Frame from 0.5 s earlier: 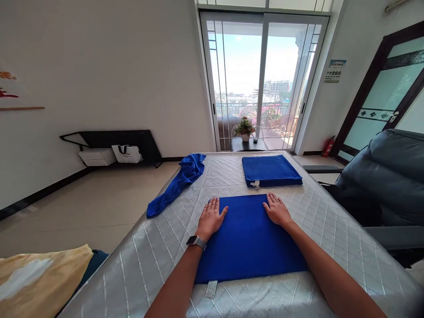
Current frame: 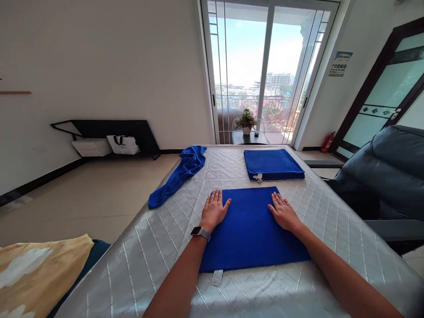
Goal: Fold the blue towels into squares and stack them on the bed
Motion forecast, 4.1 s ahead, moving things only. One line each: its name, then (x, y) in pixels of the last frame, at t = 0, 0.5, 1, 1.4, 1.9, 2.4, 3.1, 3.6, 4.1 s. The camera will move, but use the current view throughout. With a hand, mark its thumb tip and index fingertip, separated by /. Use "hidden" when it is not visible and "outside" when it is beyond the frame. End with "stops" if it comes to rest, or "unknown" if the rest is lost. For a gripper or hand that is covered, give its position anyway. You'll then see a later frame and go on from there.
left hand: (230, 200)/(221, 191) (232, 198)/(223, 187) (270, 210)/(264, 198) (225, 214)/(217, 201) (227, 214)/(217, 202) (241, 216)/(232, 201) (238, 231)/(228, 214) (225, 231)/(214, 214) (273, 235)/(262, 214)
right hand: (269, 205)/(272, 194) (269, 204)/(272, 194) (269, 204)/(272, 194) (269, 204)/(272, 194) (271, 210)/(274, 198) (271, 213)/(274, 201) (273, 214)/(275, 201) (275, 226)/(278, 211) (277, 227)/(279, 212)

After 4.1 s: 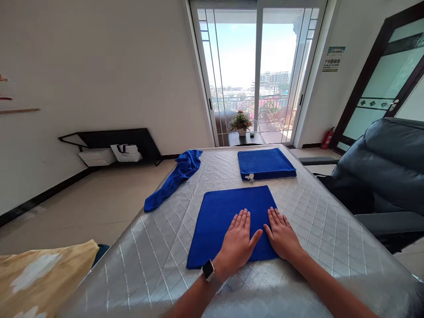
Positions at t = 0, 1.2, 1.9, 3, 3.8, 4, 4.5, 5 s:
left hand: (258, 233)/(250, 213) (208, 251)/(198, 230) (250, 251)/(246, 226) (209, 253)/(199, 233) (228, 211)/(222, 199) (211, 208)/(202, 200) (212, 209)/(203, 200) (254, 205)/(248, 194)
right hand: (265, 225)/(268, 211) (267, 239)/(270, 222) (267, 238)/(270, 222) (260, 207)/(264, 196) (261, 207)/(264, 197) (261, 208)/(265, 197) (256, 193)/(260, 185) (257, 193)/(260, 185)

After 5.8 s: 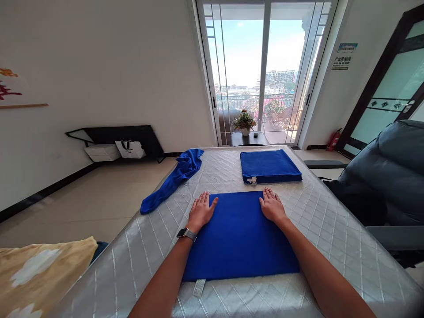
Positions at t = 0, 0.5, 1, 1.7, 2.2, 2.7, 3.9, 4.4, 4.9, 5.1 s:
left hand: (217, 199)/(208, 193) (217, 200)/(208, 193) (216, 198)/(207, 192) (245, 215)/(240, 203) (213, 215)/(205, 205) (213, 215)/(204, 204) (211, 261)/(207, 235) (202, 278)/(201, 274) (195, 291)/(196, 272) (201, 293)/(196, 268)

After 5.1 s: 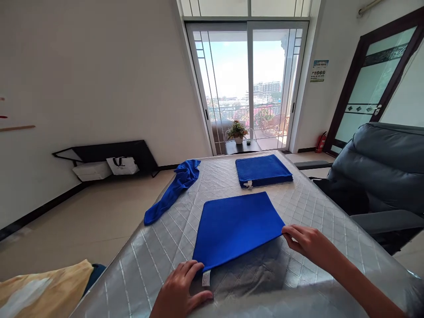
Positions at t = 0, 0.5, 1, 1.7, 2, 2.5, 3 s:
blue towel: (238, 228) (244, 228) (277, 239) (259, 150) (262, 168) stops
left hand: (209, 290)/(203, 268) (185, 279)/(191, 266) (208, 202)/(209, 197) (239, 150)/(237, 150) (240, 179)/(242, 179) (242, 181)/(244, 182) (215, 191)/(215, 186)
right hand: (289, 237)/(280, 234) (313, 231)/(300, 222) (347, 190)/(339, 180) (290, 145)/(289, 145) (288, 174)/(285, 173) (290, 177)/(287, 175) (291, 178)/(289, 173)

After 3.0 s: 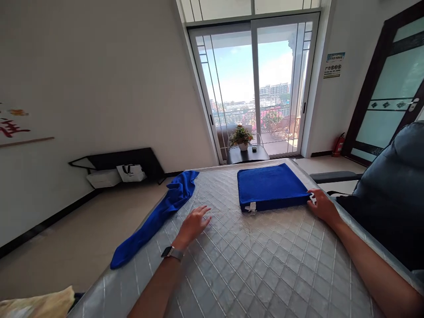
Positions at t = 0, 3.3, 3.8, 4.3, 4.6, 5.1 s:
blue towel: (272, 185) (265, 194) stops
blue towel: (160, 213) hidden hidden (245, 222) (239, 245) (244, 274)

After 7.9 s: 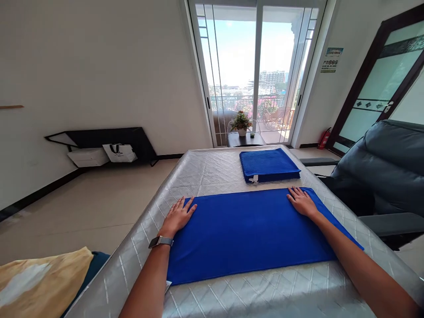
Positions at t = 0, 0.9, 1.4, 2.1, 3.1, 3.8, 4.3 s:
right hand: (287, 196)/(288, 188) (274, 194)/(272, 186) (251, 204)/(251, 194) (299, 194)/(300, 186) (265, 201)/(267, 192) (302, 195)/(305, 187) (241, 225)/(245, 208)

